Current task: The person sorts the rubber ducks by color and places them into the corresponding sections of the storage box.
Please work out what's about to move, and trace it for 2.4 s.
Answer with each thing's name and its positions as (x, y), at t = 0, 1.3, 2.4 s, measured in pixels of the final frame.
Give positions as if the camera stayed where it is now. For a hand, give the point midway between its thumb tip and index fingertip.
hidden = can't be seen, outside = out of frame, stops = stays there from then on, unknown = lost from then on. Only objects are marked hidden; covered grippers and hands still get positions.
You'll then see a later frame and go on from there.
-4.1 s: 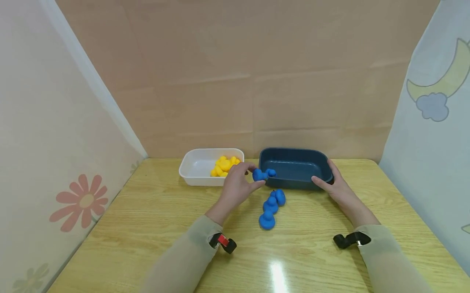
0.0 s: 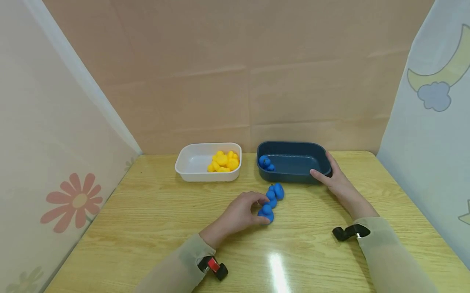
blue rubber duck: hidden (261, 197) (274, 162)

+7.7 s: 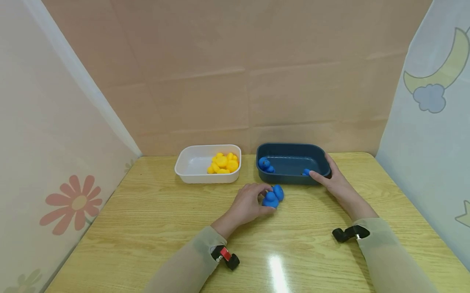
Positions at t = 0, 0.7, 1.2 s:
blue rubber duck: hidden (272, 188) (272, 172)

